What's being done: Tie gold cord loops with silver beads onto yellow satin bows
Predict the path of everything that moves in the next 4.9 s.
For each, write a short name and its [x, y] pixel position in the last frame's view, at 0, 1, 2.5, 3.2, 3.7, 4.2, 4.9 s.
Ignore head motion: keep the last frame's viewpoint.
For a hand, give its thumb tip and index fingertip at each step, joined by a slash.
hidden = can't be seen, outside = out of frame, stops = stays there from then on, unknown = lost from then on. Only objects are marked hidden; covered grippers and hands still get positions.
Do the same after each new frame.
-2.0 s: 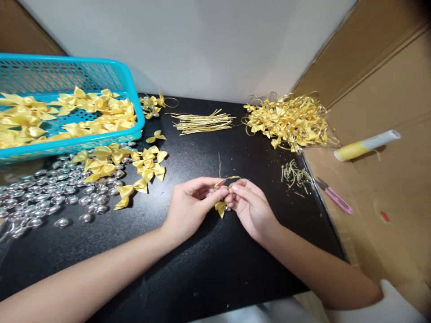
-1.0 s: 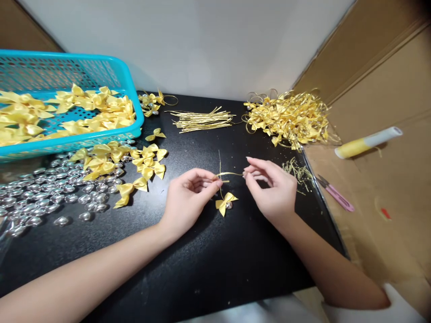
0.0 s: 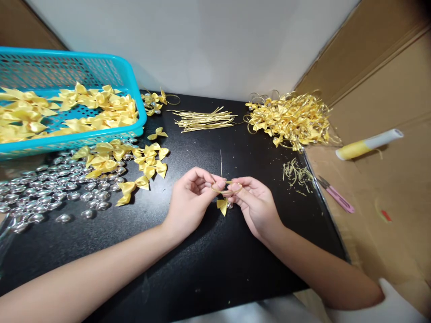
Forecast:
yellow satin bow with silver bead: [223, 205] [223, 205] [226, 201] [225, 190] [226, 188] [225, 188] [228, 185]
gold cord loop: [226, 186] [223, 188] [231, 202] [230, 198] [233, 198] [228, 196] [226, 195]
left hand: [227, 184]/[212, 186] [227, 183]/[208, 182] [218, 205]/[217, 205] [228, 191]/[223, 192] stops
right hand: [231, 185]/[234, 184] [226, 193]/[232, 184] [233, 192]/[230, 198] [230, 190]/[228, 193] [230, 188]/[230, 194] stops

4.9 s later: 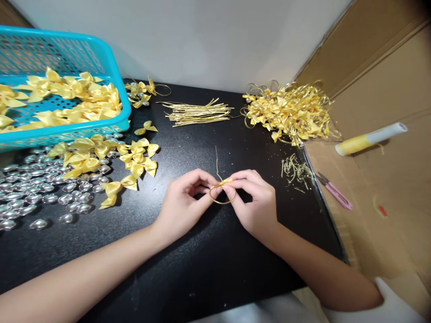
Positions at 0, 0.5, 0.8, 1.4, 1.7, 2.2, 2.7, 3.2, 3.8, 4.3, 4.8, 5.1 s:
yellow satin bow with silver bead: [223, 184] [218, 183] [220, 187] [215, 174] [210, 168] [209, 166] [211, 175] [222, 187] [226, 203] [220, 185] stops
gold cord loop: [222, 195] [220, 189] [219, 188] [218, 187] [224, 185] [222, 180] [205, 169] [213, 178] [216, 194] [211, 175] stops
left hand: [224, 191]/[217, 190] [219, 189]/[208, 183] [217, 193]/[213, 195] [216, 177]/[205, 173] [211, 172]/[200, 169] [208, 171]/[194, 166] [209, 180]/[196, 168] [222, 189]/[205, 178] [225, 203]/[205, 190] [218, 185]/[205, 178] stops
right hand: [228, 185]/[223, 192] [219, 199]/[220, 201] [224, 185]/[222, 185] [228, 202]/[230, 206] [234, 206]/[236, 209] [240, 192]/[242, 193] [225, 189]/[228, 191] [231, 209]/[229, 216] [226, 170]/[229, 180] [246, 186]/[245, 198] [232, 194]/[234, 210] [234, 193]/[236, 209]

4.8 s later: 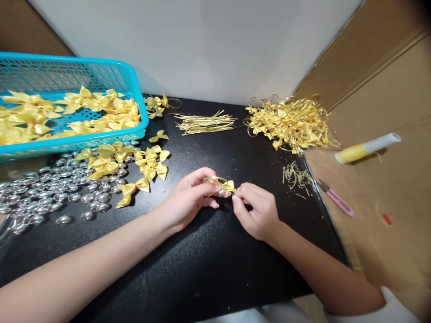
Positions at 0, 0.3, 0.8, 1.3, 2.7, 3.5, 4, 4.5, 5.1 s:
left hand: [225, 188]/[214, 182] [226, 189]/[215, 182] [227, 191]/[218, 186] [227, 191]/[215, 185] [227, 191]/[216, 188] [224, 193]/[214, 187] [228, 194]/[216, 189] [228, 195]/[218, 191] [226, 191]/[215, 188]

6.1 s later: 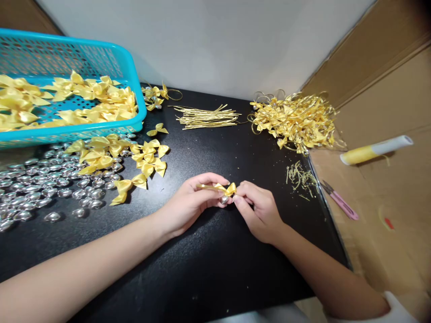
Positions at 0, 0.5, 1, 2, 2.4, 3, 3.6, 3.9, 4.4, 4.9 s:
yellow satin bow with silver bead: [228, 191] [227, 194] [227, 193] [220, 182] [223, 181] [227, 167] [227, 170] stops
gold cord loop: [211, 188] [208, 190] [212, 189] [211, 186] [218, 181] [227, 167] [234, 168] [246, 162] [246, 156] [227, 155]
left hand: [229, 195]/[227, 186] [232, 196]/[225, 191] [230, 199]/[226, 189] [224, 185]/[216, 177] [228, 184]/[219, 179] [232, 171]/[223, 167] [230, 170]/[223, 166] [229, 170]/[222, 165] [229, 169]/[222, 165] [229, 166]/[223, 167]
right hand: [236, 196]/[233, 209] [236, 198]/[236, 212] [234, 198]/[231, 211] [228, 201]/[219, 197] [228, 182]/[226, 179] [230, 168]/[229, 168] [246, 170]/[242, 174] [272, 152]/[272, 154] [267, 151]/[265, 152] [239, 164]/[237, 159]

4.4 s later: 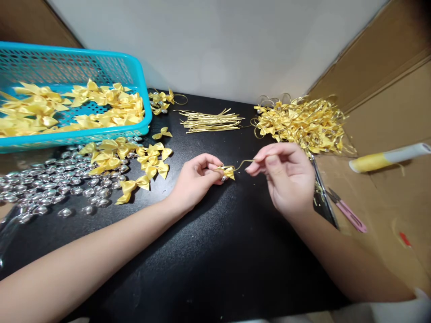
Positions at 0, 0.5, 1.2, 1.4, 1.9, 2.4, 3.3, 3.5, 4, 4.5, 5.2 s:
gold cord loop: [245, 162] [227, 160] [224, 161] [226, 160] [229, 161] [231, 160] [233, 157] [235, 160] [231, 157] [232, 160] [229, 161]
left hand: [229, 173]/[222, 169] [228, 171]/[223, 172] [227, 174]/[226, 172] [230, 178]/[227, 170] [231, 179]/[226, 167] [234, 180]/[228, 169] [229, 173]/[221, 173] [229, 176]/[223, 175] [229, 173]/[223, 174] [231, 177]/[224, 179] [227, 176]/[220, 178]
right hand: [264, 159]/[263, 159] [238, 169]/[236, 164] [234, 178]/[228, 181] [236, 179]/[229, 181] [236, 179]/[230, 181] [235, 178]/[230, 183] [234, 178]/[232, 183] [233, 177]/[232, 182] [231, 179]/[230, 184] stops

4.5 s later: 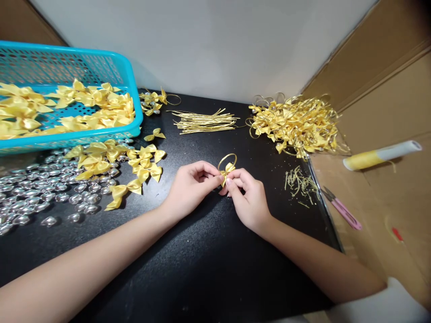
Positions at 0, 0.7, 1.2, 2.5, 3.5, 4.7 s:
gold cord loop: [228, 161] [224, 162] [217, 159] [217, 159] [214, 161] [215, 163]
left hand: [226, 179]/[219, 181] [222, 177]/[215, 180] [222, 169]/[218, 175] [221, 171]/[217, 181] [223, 174]/[219, 181] [225, 177]/[223, 180]

